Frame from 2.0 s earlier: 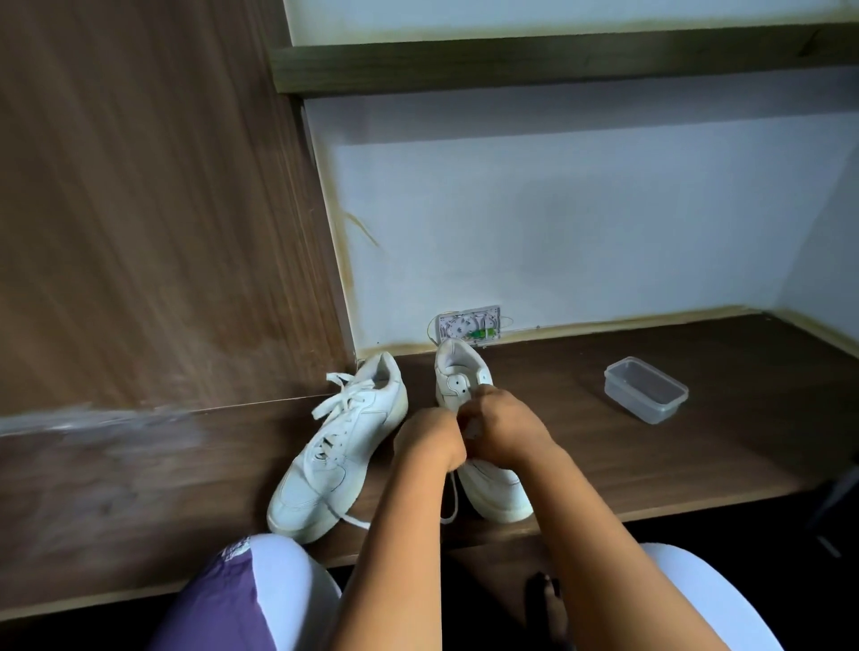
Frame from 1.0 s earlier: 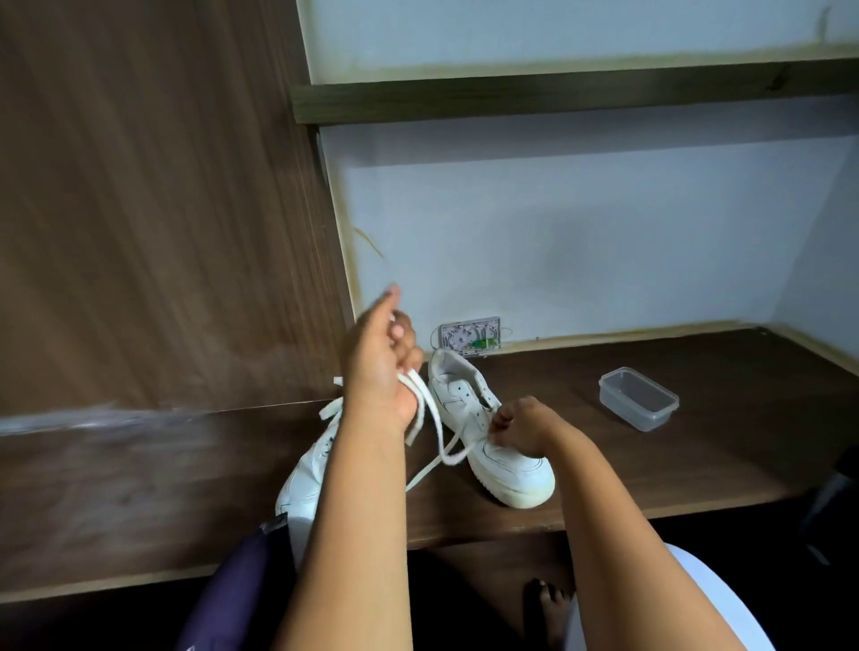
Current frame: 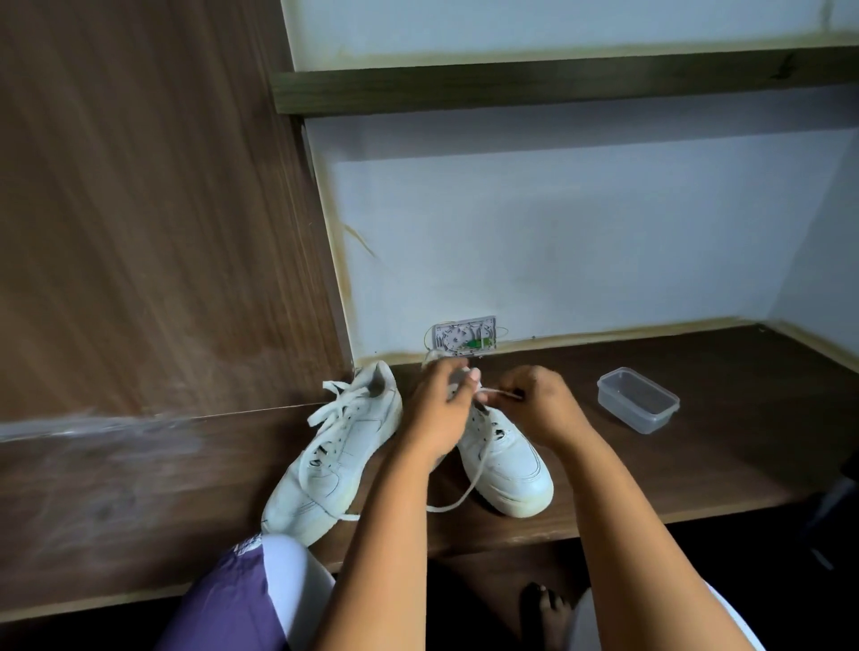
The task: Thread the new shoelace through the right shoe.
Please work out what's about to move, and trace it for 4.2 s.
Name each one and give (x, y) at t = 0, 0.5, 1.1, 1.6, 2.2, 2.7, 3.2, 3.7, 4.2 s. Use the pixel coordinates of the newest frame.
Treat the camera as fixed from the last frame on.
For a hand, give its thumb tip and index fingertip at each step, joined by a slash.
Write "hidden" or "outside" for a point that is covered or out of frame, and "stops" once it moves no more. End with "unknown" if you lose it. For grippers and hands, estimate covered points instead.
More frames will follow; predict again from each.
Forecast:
white sneaker: (494, 446) (494, 446) (491, 440) (493, 442) (475, 441) (482, 444) (490, 442) stops
white shoelace: (486, 416) (482, 431) (486, 417) (491, 422) (511, 428) (539, 395) (492, 417) (519, 421) (495, 421)
left hand: (476, 371)/(475, 370) (470, 402)/(479, 409) (469, 401)/(473, 400) (477, 399)/(478, 399) (444, 407)/(474, 402) (452, 403)/(476, 401) (436, 391)/(443, 394) (482, 400)/(463, 405) (473, 401)/(468, 408)
right hand: (476, 394)/(502, 411) (470, 421)/(484, 414) (494, 397)/(492, 399) (497, 405)/(490, 405) (586, 349)/(579, 362) (652, 372)/(634, 367) (567, 361)/(565, 376) (529, 353)/(525, 386) (495, 386)/(491, 383)

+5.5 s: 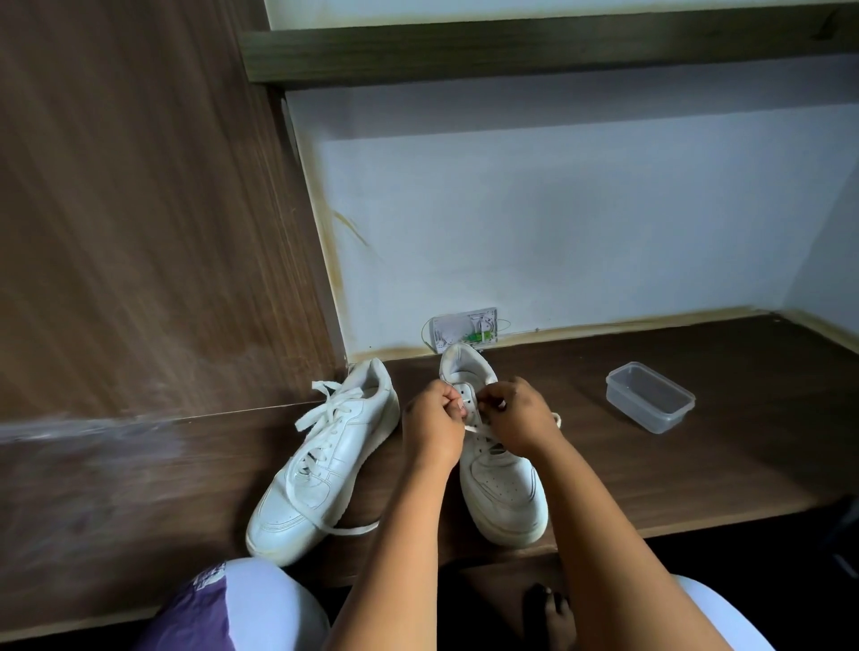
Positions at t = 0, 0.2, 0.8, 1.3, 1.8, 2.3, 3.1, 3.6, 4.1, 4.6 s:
white sneaker: (494, 456) (495, 453) (495, 454) (495, 445) (497, 450) (496, 448) (505, 441) (510, 449) stops
white shoelace: (481, 432) (481, 432) (475, 430) (491, 388) (496, 418) (490, 381) (494, 407) (490, 424) (499, 328) (505, 406)
left hand: (445, 405)/(459, 401) (449, 403)/(460, 401) (458, 371)/(469, 346) (447, 386)/(473, 391) (452, 390)/(469, 390) (453, 387)/(467, 392) (467, 407)/(445, 394) (470, 399)/(462, 388) (463, 271)/(484, 264) (472, 329)/(488, 314)
right hand: (486, 403)/(475, 401) (482, 401)/(475, 397) (481, 401)/(476, 398) (558, 300)/(552, 296) (474, 404)/(475, 401) (575, 270)/(575, 270) (464, 382)/(503, 394) (461, 401)/(423, 391) (526, 386)/(519, 378) (502, 380)/(483, 368)

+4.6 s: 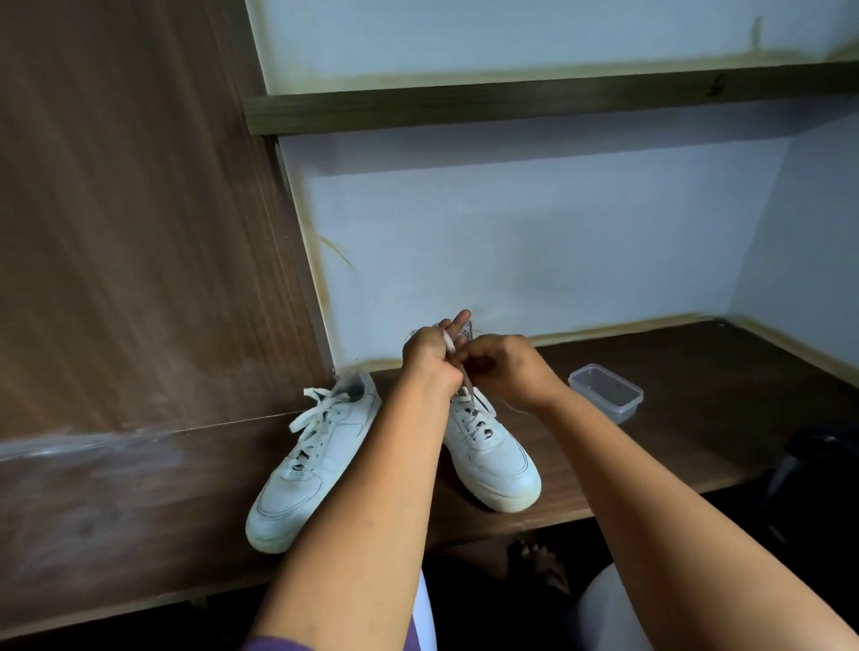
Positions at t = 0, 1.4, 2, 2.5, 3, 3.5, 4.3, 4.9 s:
white sneaker: (483, 438) (472, 439) (473, 446) (468, 450) stops
white shoelace: (472, 400) (466, 423) (464, 426) (460, 428) (434, 392) (460, 426) (437, 388) (454, 418)
left hand: (443, 335)/(455, 322) (454, 390)/(462, 404) (454, 401)/(450, 414) (433, 390)/(440, 391) (347, 308)/(349, 306) (460, 399)/(453, 405) (391, 343)/(390, 362) (471, 315)/(427, 306)
right hand: (469, 378)/(452, 368) (483, 391)/(478, 397) (464, 401)/(467, 405) (456, 397)/(450, 391) (487, 396)/(456, 392) (490, 400)/(459, 391) (454, 411)/(452, 398) (459, 342)/(453, 350)

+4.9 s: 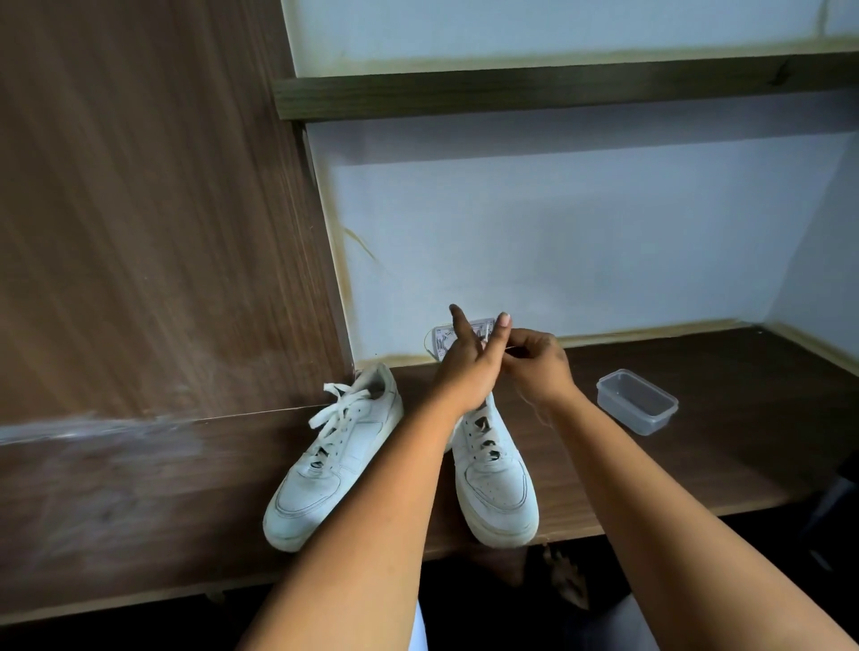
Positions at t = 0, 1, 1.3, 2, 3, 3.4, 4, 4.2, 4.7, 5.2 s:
white shoelace: (481, 423) (500, 427) (476, 427) (468, 421) (475, 415) (430, 393) (472, 425) (471, 425) (443, 389) (456, 384)
left hand: (503, 315)/(455, 303) (458, 388)/(456, 369) (458, 378)/(450, 390) (454, 403)/(449, 401) (462, 396)/(453, 408) (325, 328)/(324, 339) (468, 456)/(440, 442) (449, 440)/(438, 441) (415, 309)/(421, 309) (433, 354)/(444, 330)
right hand: (489, 343)/(482, 351) (506, 350)/(504, 361) (483, 393)/(476, 395) (467, 402)/(464, 404) (483, 425)/(471, 401) (473, 428)/(460, 401) (496, 395)/(476, 400) (499, 391)/(476, 398) (465, 370)/(454, 362) (488, 341)/(478, 331)

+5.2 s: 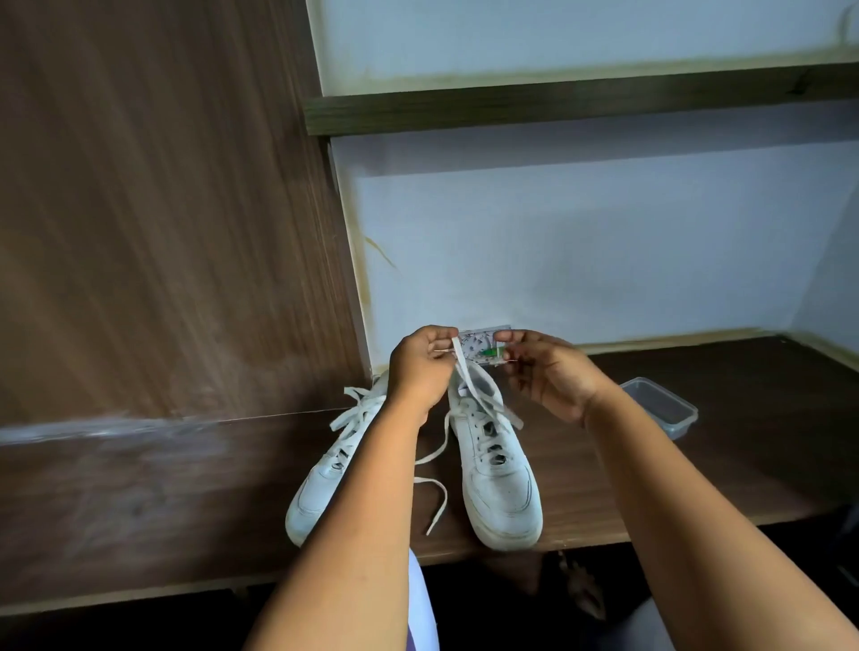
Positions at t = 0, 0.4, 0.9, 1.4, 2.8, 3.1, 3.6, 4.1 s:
white shoelace: (474, 389) (473, 399) (491, 424) (483, 422) (492, 422) (521, 401) (494, 418) (486, 427)
left hand: (451, 360)/(462, 337) (456, 327)/(444, 350) (494, 377)/(500, 382) (465, 385)/(474, 390) (481, 381)/(482, 399) (462, 394)/(470, 397) (460, 404)/(464, 406) (469, 400)/(462, 413)
right hand: (506, 348)/(496, 338) (498, 347)/(494, 362) (495, 383)/(500, 379) (488, 381)/(496, 380) (515, 394)/(510, 402) (679, 361)/(691, 360) (516, 390)/(517, 412) (504, 398)/(505, 403)

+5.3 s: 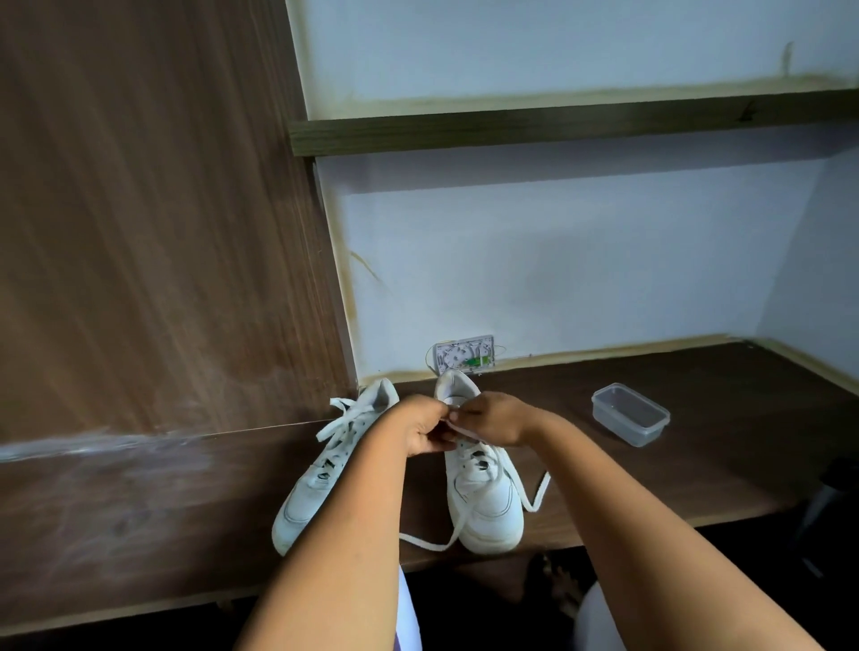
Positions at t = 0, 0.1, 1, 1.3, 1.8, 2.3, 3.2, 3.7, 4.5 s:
white shoelace: (481, 446) (483, 435) (460, 419) (468, 428) (475, 423) (481, 414) (479, 412) (462, 416) (479, 414)
left hand: (451, 419)/(462, 417) (446, 412)/(457, 412) (449, 387)/(432, 392) (445, 383)/(459, 383) (467, 383)/(469, 381) (453, 391)/(457, 396) (460, 391)/(465, 406) (420, 426)/(418, 429) (441, 375)/(454, 363)
right hand: (452, 418)/(459, 435) (467, 407)/(464, 419) (470, 354)/(468, 353) (467, 365)/(463, 362) (479, 373)/(480, 374) (499, 389)/(512, 385) (513, 420)/(528, 438) (511, 412)/(519, 423) (501, 372)/(495, 368)

